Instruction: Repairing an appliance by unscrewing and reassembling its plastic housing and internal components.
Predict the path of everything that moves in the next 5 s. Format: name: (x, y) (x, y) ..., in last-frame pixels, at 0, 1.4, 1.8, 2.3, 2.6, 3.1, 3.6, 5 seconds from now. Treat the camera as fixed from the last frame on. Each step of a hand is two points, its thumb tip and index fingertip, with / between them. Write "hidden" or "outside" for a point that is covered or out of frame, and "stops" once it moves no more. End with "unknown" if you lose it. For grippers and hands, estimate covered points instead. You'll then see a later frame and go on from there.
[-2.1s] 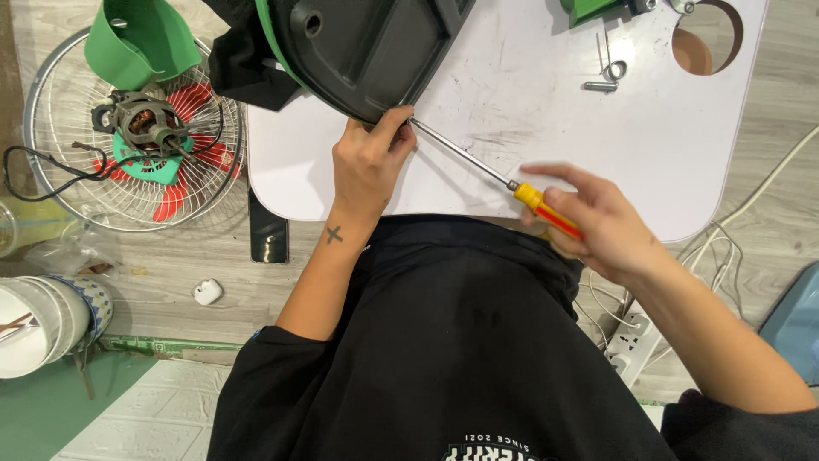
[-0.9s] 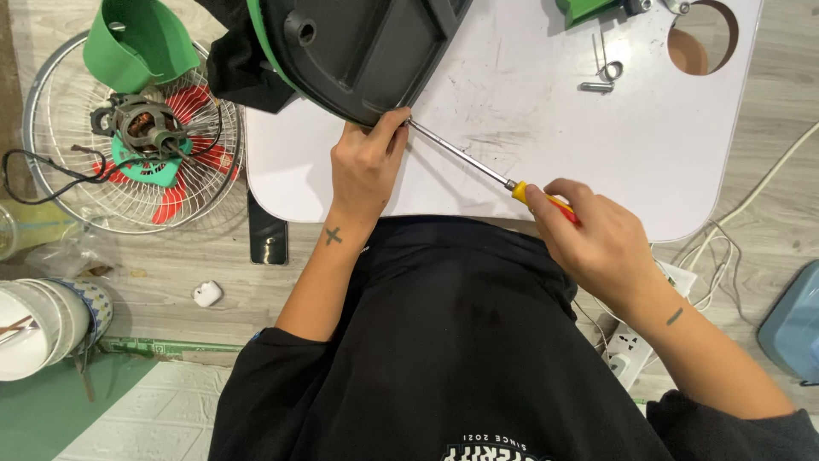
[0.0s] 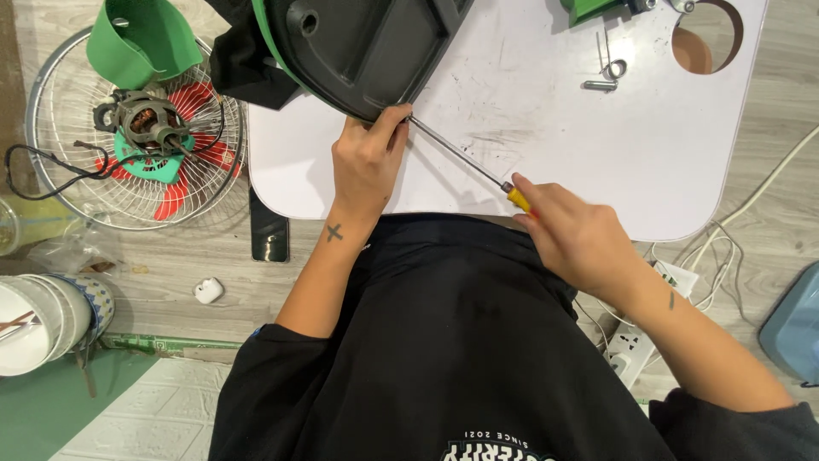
green fan body with black base: (362, 32) (362, 31) (363, 31) (362, 31) (364, 33) (364, 32) (362, 32) (375, 15)
left hand: (396, 125)/(404, 115) (394, 123)/(403, 114) (393, 124)/(404, 115) (394, 123)/(404, 115) (396, 125)/(404, 116) (396, 124)/(406, 113) (396, 122)/(405, 113) (382, 109)/(356, 82)
right hand: (522, 211)/(513, 178) (518, 213)/(509, 183) (518, 212)/(510, 177) (523, 206)/(504, 179) (531, 209)/(534, 186) (531, 216)/(540, 183) (532, 198)/(525, 183) (539, 200)/(516, 194)

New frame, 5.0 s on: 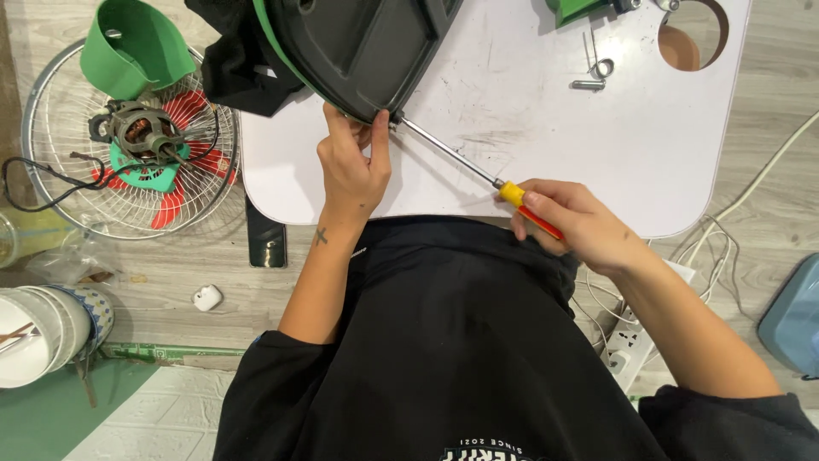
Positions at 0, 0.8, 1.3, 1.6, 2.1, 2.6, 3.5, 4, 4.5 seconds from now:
screwdriver with red and yellow handle: (485, 175) (479, 181) (485, 179) (480, 181) (481, 179) (477, 186) stops
left hand: (374, 115)/(348, 88) (371, 116)/(354, 95) (393, 78)/(323, 36) (387, 94)/(367, 62) (384, 103)/(365, 62) (382, 104)/(361, 70) stops
right hand: (530, 202)/(508, 196) (504, 226)/(518, 177) (517, 210)/(510, 193) (517, 215)/(498, 194) (518, 207)/(502, 182) (501, 218)/(502, 192) (504, 218)/(507, 195) (508, 207)/(482, 211) (500, 220)/(502, 196)

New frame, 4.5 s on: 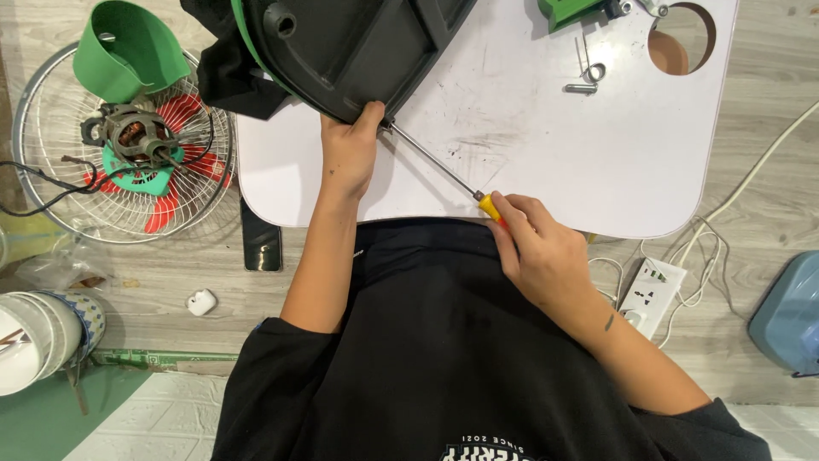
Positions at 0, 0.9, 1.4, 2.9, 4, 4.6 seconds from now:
green fan body with black base: (361, 27) (365, 27) (366, 24) (367, 17) (364, 14) (369, 9)
right hand: (492, 219)/(494, 196) (496, 217)/(488, 186) (481, 224)/(478, 193) stops

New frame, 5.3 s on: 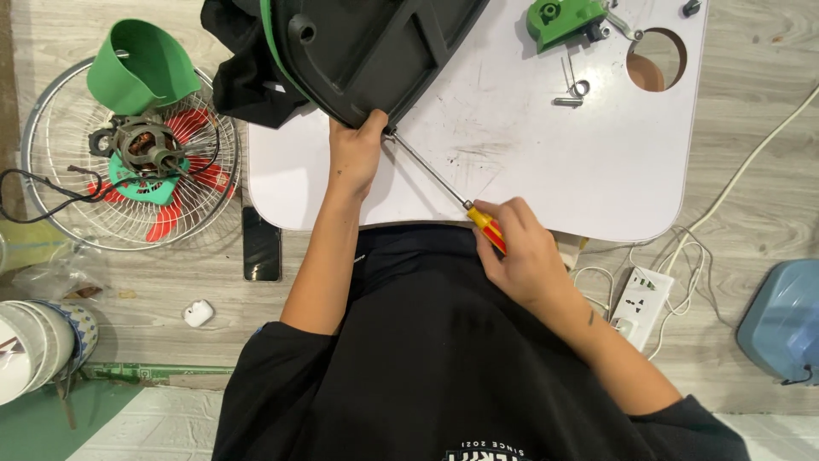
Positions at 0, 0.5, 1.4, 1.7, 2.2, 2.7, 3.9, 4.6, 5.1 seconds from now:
screwdriver with red and yellow handle: (459, 197) (458, 196) (455, 192) (462, 187) (522, 139) (543, 142) stops
green fan body with black base: (376, 29) (374, 31) (375, 33) (379, 29) (381, 27) (380, 28) (349, 19) (346, 23) (358, 16)
small black foot with screw: (390, 129) (388, 129) (386, 127) (385, 126) (389, 129) (387, 128) (336, 149) (336, 149) hidden
small black foot with screw: (691, 8) (691, 8) (691, 8) (691, 8) (691, 8) (691, 8) (695, 1) (564, 69) (498, 87)
left hand: (380, 120)/(360, 88) (382, 120)/(360, 88) (380, 112)/(370, 101) (380, 115)/(366, 101) (388, 111)/(378, 85) (392, 108)/(380, 95) (332, 125)/(312, 113) (341, 117)/(311, 91) (347, 117)/(317, 90)
right hand: (477, 227)/(480, 205) (475, 227)/(471, 197) (471, 225)/(472, 191) (480, 218)/(476, 187) (539, 164)/(544, 144) (393, 143)/(394, 126) (698, 3)/outside (542, 77)/(556, 67) (486, 91)/(488, 77)

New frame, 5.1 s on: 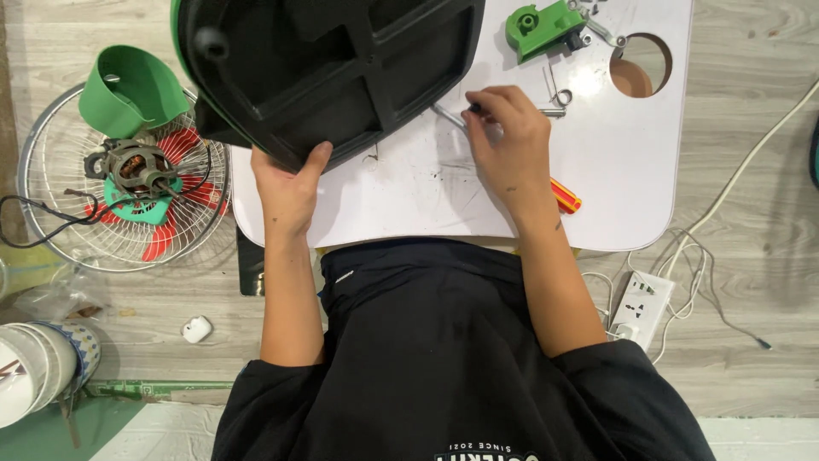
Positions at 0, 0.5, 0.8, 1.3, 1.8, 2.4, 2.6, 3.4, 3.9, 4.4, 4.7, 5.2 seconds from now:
green fan body with black base: (335, 41) (337, 18) (314, 39) (305, 43) (311, 42) (319, 36) (318, 37) (319, 42) (321, 44) (321, 44) (321, 43) (326, 36)
small black foot with screw: (476, 109) (493, 119) (467, 117) (452, 102) (451, 96) (453, 93) stops
left hand: (329, 141)/(298, 115) (294, 128)/(266, 105) (292, 149)/(260, 122) (287, 137)/(254, 112) (289, 130)/(268, 115) (295, 131)/(277, 116) (294, 130)/(275, 114) (298, 132)/(277, 113) (298, 132)/(276, 113) (299, 131)/(278, 115) (296, 134)/(271, 112) (231, 189)/(210, 174)
right hand: (468, 110)/(468, 97) (484, 120)/(486, 108) (460, 122)/(469, 110) (444, 110)/(452, 102) (442, 102)/(449, 96) (448, 100)/(461, 98) (452, 101)/(462, 97) (456, 103)/(462, 102) (458, 104)/(463, 102) (456, 105)/(464, 101) (458, 104)/(464, 104) (515, 116)/(478, 126)

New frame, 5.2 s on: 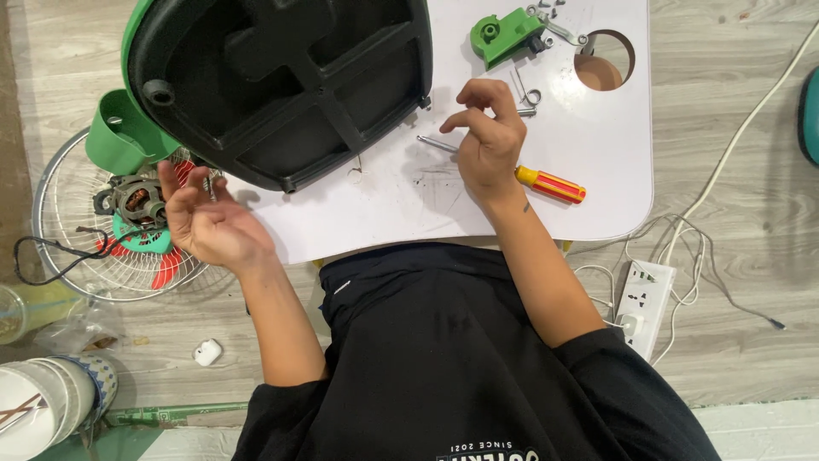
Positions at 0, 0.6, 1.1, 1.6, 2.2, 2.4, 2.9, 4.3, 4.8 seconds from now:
left hand: (223, 211)/(202, 198) (178, 214)/(194, 208) (166, 200)/(195, 190) (338, 190)/(329, 158) (472, 185)/(456, 145) (480, 196)/(459, 196) (388, 143)/(453, 125) (489, 181)/(481, 180) (518, 235)/(497, 275)
right hand: (479, 118)/(444, 130) (468, 109)/(446, 114) (471, 107)/(432, 136) (467, 112)/(438, 125) (403, 200)/(412, 158) (418, 179)/(449, 143) (431, 231)/(412, 207) (442, 160)/(469, 102) (498, 159)/(423, 224)

